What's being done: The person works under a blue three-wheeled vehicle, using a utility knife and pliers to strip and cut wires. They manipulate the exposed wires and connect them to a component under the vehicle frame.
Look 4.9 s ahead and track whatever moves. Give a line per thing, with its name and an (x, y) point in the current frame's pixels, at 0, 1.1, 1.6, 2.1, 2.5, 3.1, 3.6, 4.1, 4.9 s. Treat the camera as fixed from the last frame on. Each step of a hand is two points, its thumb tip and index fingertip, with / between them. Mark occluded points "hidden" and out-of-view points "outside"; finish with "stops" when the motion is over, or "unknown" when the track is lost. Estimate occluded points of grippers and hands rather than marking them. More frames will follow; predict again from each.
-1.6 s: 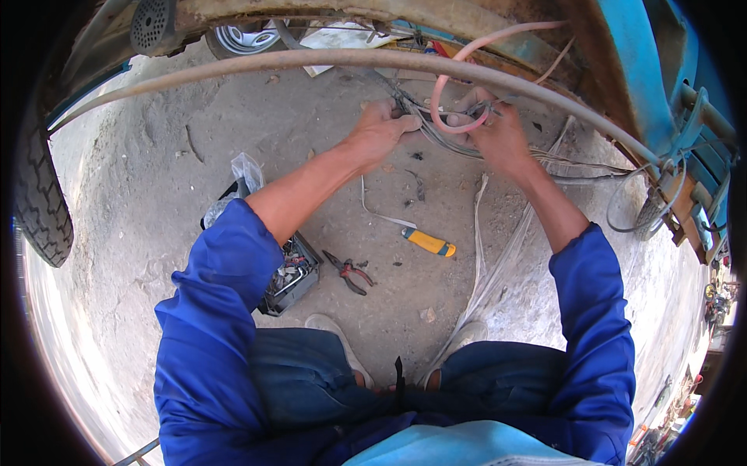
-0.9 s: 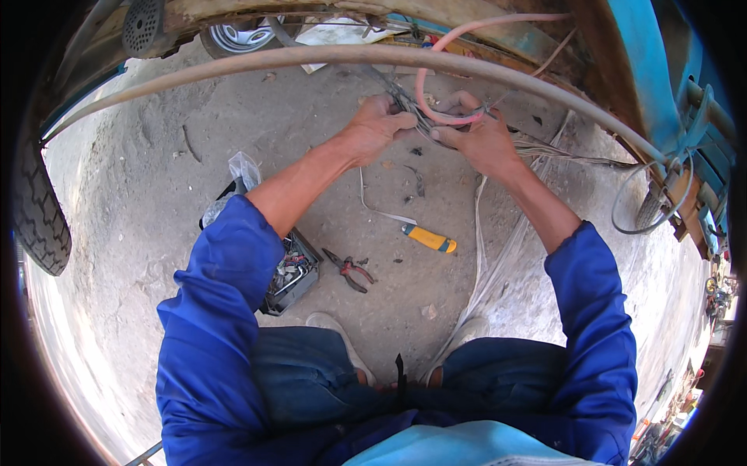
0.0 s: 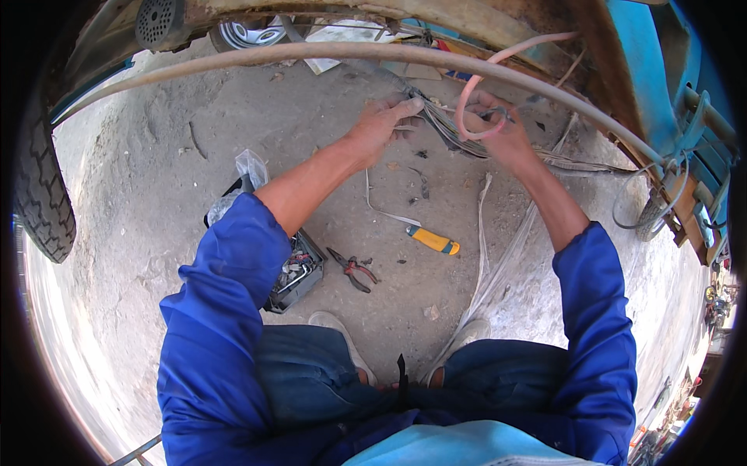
yellow utility knife: (433, 240) (424, 236) (448, 210) (447, 134) (449, 133) (439, 116) (434, 112) (429, 108) (428, 112)
gray wire bundle with dark sheath: (444, 126) (452, 125) (450, 120) (424, 103) (420, 101) (426, 110) stops
left hand: (418, 103)/(420, 104) (406, 88)/(408, 85) (394, 73)/(401, 82) (395, 80)/(399, 79) (394, 83)/(398, 82) (394, 82)/(399, 84) (394, 83)/(397, 86) (395, 82)/(396, 86) (394, 85)/(402, 88)
right hand: (458, 117)/(456, 108) (435, 244)/(427, 227) (456, 214)/(444, 197) (459, 165)/(454, 119) (461, 159)/(457, 110) (457, 143)/(448, 103) (454, 140)/(443, 104) stops

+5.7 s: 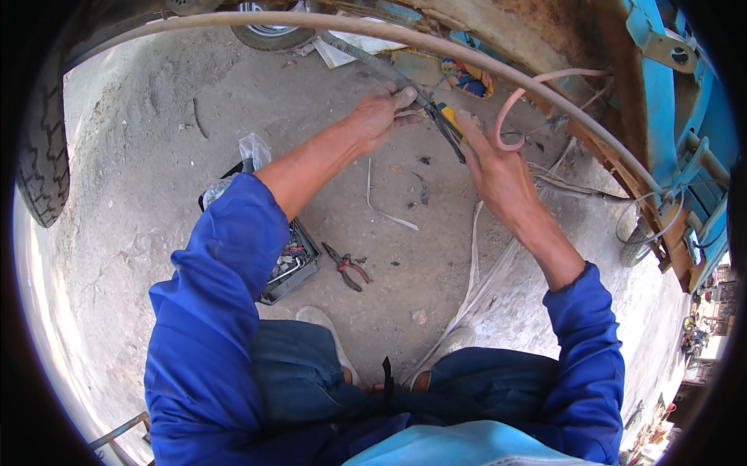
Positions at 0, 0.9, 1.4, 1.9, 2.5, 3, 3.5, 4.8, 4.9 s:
yellow utility knife: (454, 120) (400, 263) (410, 266) stops
gray wire bundle with dark sheath: (440, 121) (461, 135) (440, 115) (435, 117) (434, 116) (436, 119) (425, 110) (458, 124) (456, 123)
curved pink hose: (511, 100) (511, 100) (511, 100) (511, 100) (511, 100) (511, 100) (511, 100) (520, 112) (494, 100)
left hand: (414, 90)/(419, 94) (433, 97)/(428, 98) (429, 101)/(434, 99) (425, 110)/(426, 99) (426, 107)/(425, 100) (421, 110)/(413, 99) (413, 97)/(419, 93) (422, 103)/(420, 99) (422, 103)/(420, 99)
right hand: (471, 154)/(462, 118) (417, 262)/(401, 248) (452, 116)/(457, 94) (435, 102)/(446, 107) (435, 103)/(440, 102) (439, 101)/(443, 101) (435, 105)/(444, 103) (480, 142)/(508, 122) (478, 143)/(500, 125)

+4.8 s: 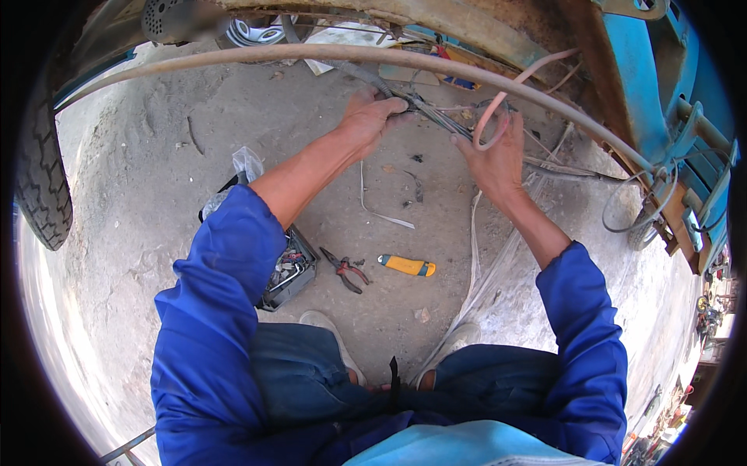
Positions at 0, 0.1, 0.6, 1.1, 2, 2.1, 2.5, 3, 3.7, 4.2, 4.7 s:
gray wire bundle with dark sheath: (441, 119) (439, 119) (438, 116) (443, 105) (439, 127) (437, 130) (429, 129) (425, 125) stops
curved pink hose: (497, 100) (469, 91) (442, 71) (480, 93) (457, 86) (455, 85) (458, 84) (454, 87) (447, 81) (444, 83) (453, 76)
left hand: (403, 102)/(401, 97) (403, 101)/(401, 98) (405, 100)/(399, 99) (388, 95)/(375, 86) (417, 94)/(416, 104) (411, 97)/(408, 109) (411, 82)/(402, 76) (402, 85)/(402, 86) (387, 68)/(396, 64) (377, 77)/(387, 67) (377, 77)/(386, 77)
right hand: (465, 135)/(492, 112) (463, 137)/(484, 115) (461, 127)/(465, 122) (474, 106)/(484, 98) (458, 143)/(459, 134) stops

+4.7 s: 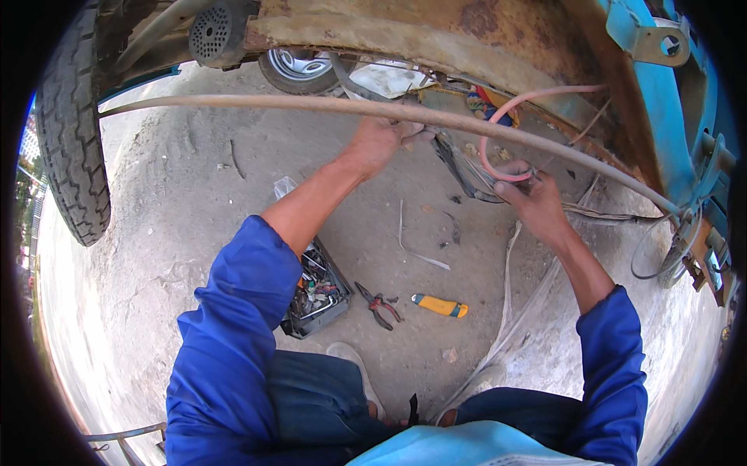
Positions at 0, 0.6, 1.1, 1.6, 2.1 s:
left hand: (420, 119)/(429, 119) (410, 106)/(418, 108) (408, 101)/(416, 112) (406, 104)/(415, 109) (416, 112)/(421, 106)

